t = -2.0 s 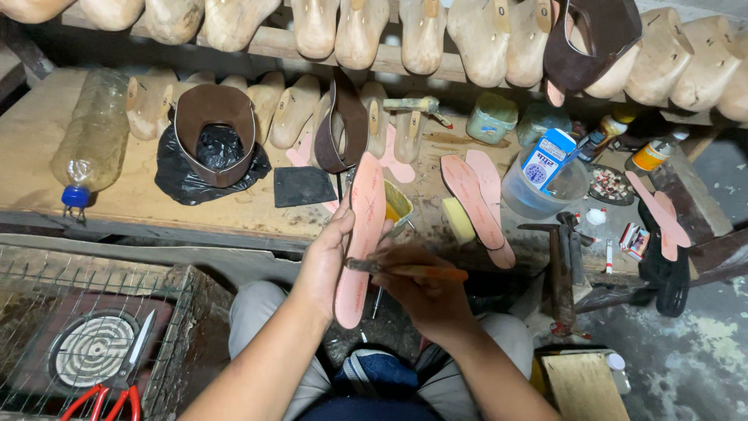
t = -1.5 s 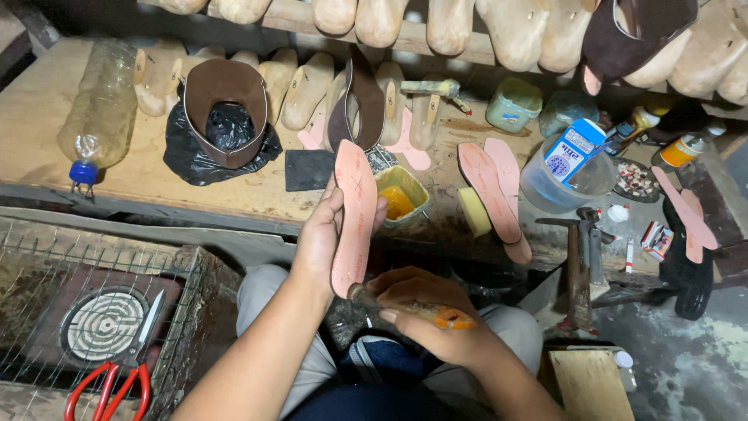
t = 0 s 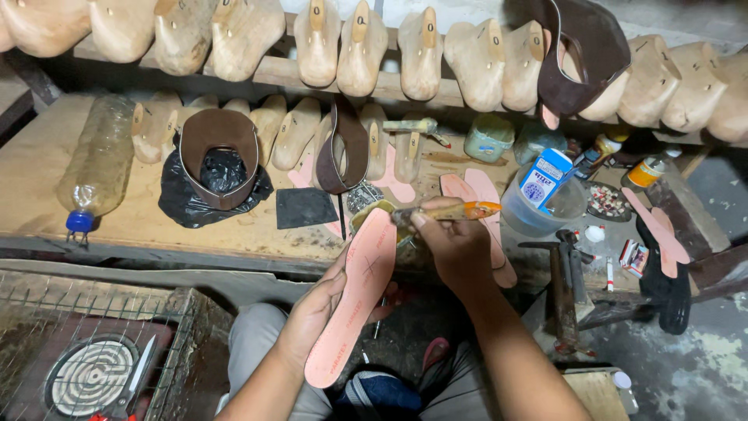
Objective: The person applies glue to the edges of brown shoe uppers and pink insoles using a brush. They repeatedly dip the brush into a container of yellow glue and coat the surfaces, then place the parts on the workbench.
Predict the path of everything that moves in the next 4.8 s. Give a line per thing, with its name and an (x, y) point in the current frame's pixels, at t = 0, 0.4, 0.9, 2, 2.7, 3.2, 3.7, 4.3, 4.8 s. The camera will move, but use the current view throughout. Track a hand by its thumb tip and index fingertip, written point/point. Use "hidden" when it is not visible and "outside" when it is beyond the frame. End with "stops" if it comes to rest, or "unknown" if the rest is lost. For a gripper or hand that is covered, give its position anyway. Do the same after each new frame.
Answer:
pink insole: (355, 298) (352, 294) (350, 270) (156, 207) (156, 168) (146, 172) stops
orange-handled glue brush: (445, 213) (429, 233) (383, 301) (465, 251) (448, 262) (538, 243) (460, 278) (462, 286) (481, 293)
left hand: (346, 276)/(367, 239) (341, 272)/(359, 235) (334, 249)/(349, 213) (144, 194)/(124, 175) (141, 146)/(127, 133) (323, 276)/(322, 272) (322, 268)/(337, 269) (330, 200)/(316, 194) (222, 177)/(177, 181)
right hand: (417, 218)/(417, 212) (407, 241)/(408, 234) (361, 299)/(359, 284) (440, 260)/(437, 246) (437, 261)/(430, 250) (536, 236)/(527, 234) (466, 268)/(455, 267) (475, 274)/(458, 273) (482, 281)/(468, 279)

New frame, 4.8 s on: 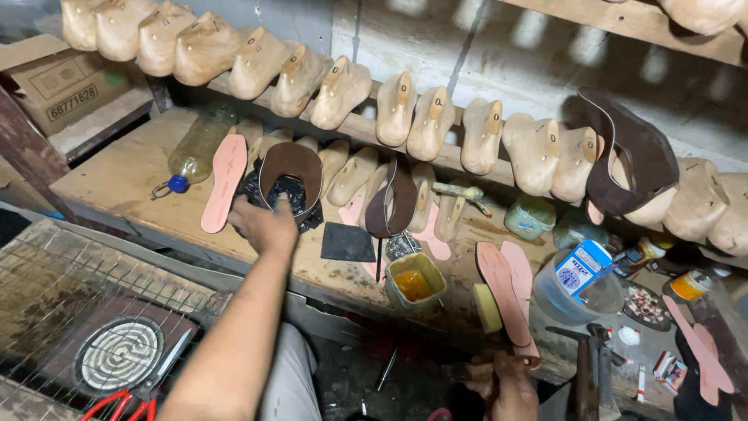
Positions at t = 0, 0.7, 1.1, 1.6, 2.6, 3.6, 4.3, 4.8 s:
orange-handled glue brush: (497, 368) (386, 278) (422, 259) (417, 266) (422, 268) (450, 268) (353, 249) (358, 247)
brown shoe upper: (290, 184) (305, 217) (299, 279) (309, 290) (335, 249) (317, 233) (279, 224) (286, 245)
left hand: (281, 199)/(244, 194) (326, 302)/(304, 260) (367, 266)/(372, 260) (388, 294)/(375, 273) (328, 262)/(335, 232) (327, 255)/(338, 223) (308, 249)/(320, 208) (308, 250)/(316, 212)
right hand: (500, 356)/(486, 351) (357, 280)/(362, 269) (389, 266)/(386, 260) (392, 273)/(387, 270) (414, 275)/(418, 264) (441, 273)/(436, 270) (347, 259)/(349, 245) (351, 260)/(353, 253)

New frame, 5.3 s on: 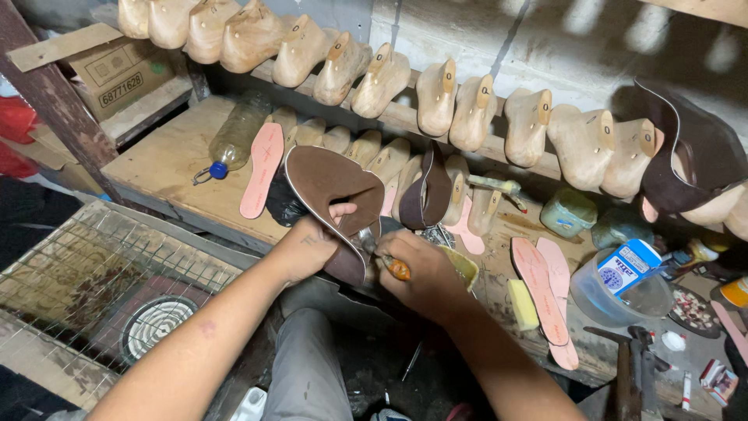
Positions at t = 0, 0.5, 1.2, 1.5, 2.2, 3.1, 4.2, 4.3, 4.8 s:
orange-handled glue brush: (387, 260) (457, 228) (494, 276) (433, 278) (415, 288) (412, 278) (476, 264) stops
brown shoe upper: (335, 210) (329, 208) (347, 208) (364, 211) (347, 209) (347, 219) (318, 205) (324, 205) (336, 214)
left hand: (343, 244)/(356, 207) (334, 246)/(345, 214) (357, 244)/(369, 224) (373, 243)/(385, 227) (369, 242)/(372, 221) (374, 255)/(376, 220) (357, 250)/(362, 206) (362, 250)/(366, 206) (372, 261)/(374, 216)
right hand: (382, 267)/(382, 251) (434, 242)/(442, 239) (476, 277)/(476, 275) (429, 292)/(428, 273) (405, 287)/(402, 267) (406, 282)/(398, 264) (470, 267)/(469, 259) (466, 268)/(466, 261) (472, 266)/(476, 261)

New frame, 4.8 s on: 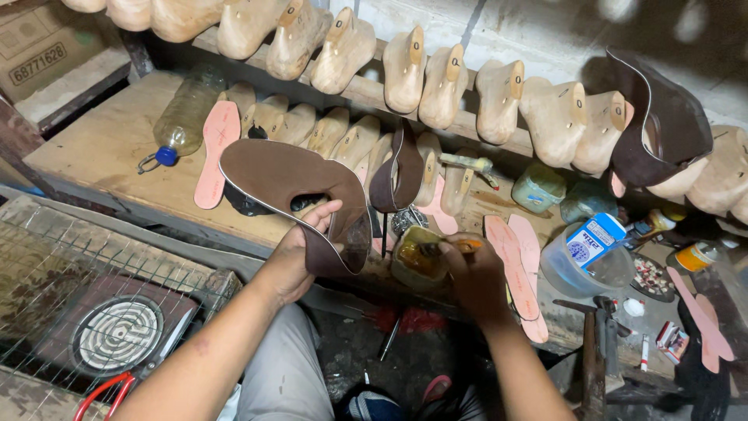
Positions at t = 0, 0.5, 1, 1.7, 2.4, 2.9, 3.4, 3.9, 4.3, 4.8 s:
orange-handled glue brush: (449, 248) (472, 261) (387, 244) (388, 247) (382, 244) (390, 247) (451, 235) (442, 238) (471, 250) (388, 252)
brown shoe upper: (302, 201) (284, 192) (293, 199) (291, 202) (289, 206) (263, 228) (259, 231) (265, 233) (284, 229) (294, 234)
left hand: (342, 249)/(343, 202) (328, 238)/(334, 194) (332, 227)/(343, 195) (325, 218)/(342, 198) (333, 227)/(344, 199) (295, 197)/(329, 201) (296, 206)/(314, 209) (306, 210)/(319, 215) (318, 207)/(349, 209) (326, 208)/(358, 205)
right hand: (447, 249)/(450, 243) (473, 255)/(470, 254) (389, 244)/(388, 235) (398, 245)/(391, 236) (378, 250)/(379, 235) (387, 259)/(388, 242) (444, 240)/(444, 232) (433, 244)/(437, 239) (467, 252)/(468, 241) (388, 263)/(390, 243)

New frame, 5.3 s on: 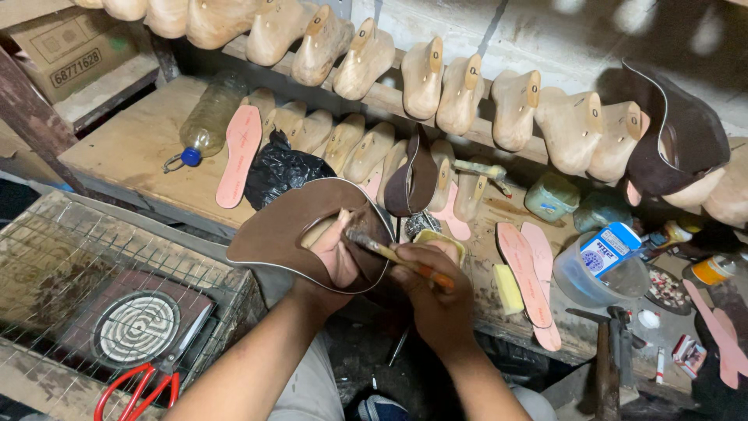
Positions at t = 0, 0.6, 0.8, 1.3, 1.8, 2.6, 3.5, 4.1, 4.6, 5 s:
orange-handled glue brush: (400, 258) (406, 250) (401, 253) (409, 260) (404, 277) (462, 244) (405, 289) (413, 276) (425, 276) (396, 284)
brown shoe upper: (313, 234) (310, 237) (313, 241) (302, 235) (290, 231) (271, 227) (284, 240) (290, 262) (293, 255) (287, 242)
left hand: (345, 210)/(377, 205) (349, 222)/(372, 209) (353, 221)/(378, 205) (344, 219)/(371, 210) (329, 210)/(353, 203) (323, 203)/(340, 192) (340, 214)/(350, 197) (346, 227)/(355, 203) (348, 223)/(351, 200) (344, 215)/(338, 196)
right hand: (400, 271)/(405, 252) (396, 261)/(405, 243) (396, 263)/(405, 246) (398, 270)/(403, 254) (408, 292)/(409, 273) (463, 247)/(466, 237) (400, 297)/(399, 282) (408, 279)/(416, 266) (418, 275)/(420, 267) (391, 286)/(394, 276)

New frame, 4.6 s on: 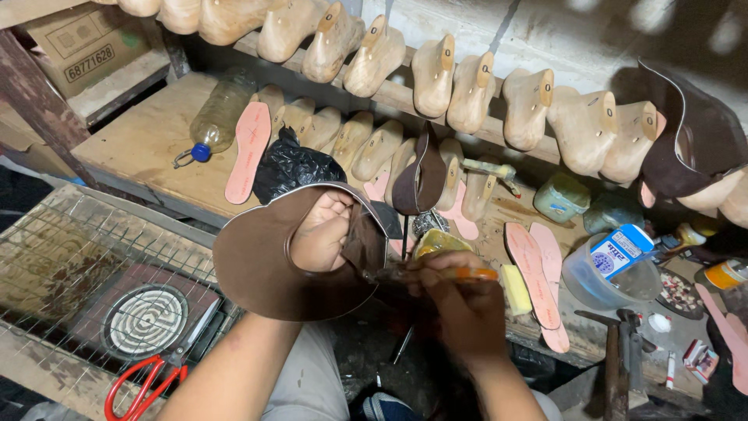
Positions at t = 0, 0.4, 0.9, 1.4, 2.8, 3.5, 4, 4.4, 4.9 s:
orange-handled glue brush: (432, 275) (403, 283) (394, 261) (411, 264) (418, 258) (404, 255) (385, 250) (375, 228) (394, 168)
brown shoe upper: (300, 251) (295, 239) (280, 239) (285, 243) (297, 267) (287, 258) (279, 269) (276, 257) (333, 153)
left hand: (355, 221)/(359, 197) (352, 212)/(346, 193) (335, 217)/(331, 191) (341, 219)/(334, 196) (350, 219)/(341, 212) (326, 224)/(350, 203) (340, 258)/(334, 259) (336, 259)/(333, 258) (293, 223)/(312, 223)
right hand: (425, 274)/(427, 266) (398, 284)/(402, 274) (387, 268)/(390, 256) (408, 266)/(413, 258) (415, 257)/(416, 248) (407, 250)/(404, 250) (380, 256)/(377, 245) (363, 245)/(362, 230) (380, 175)/(385, 172)

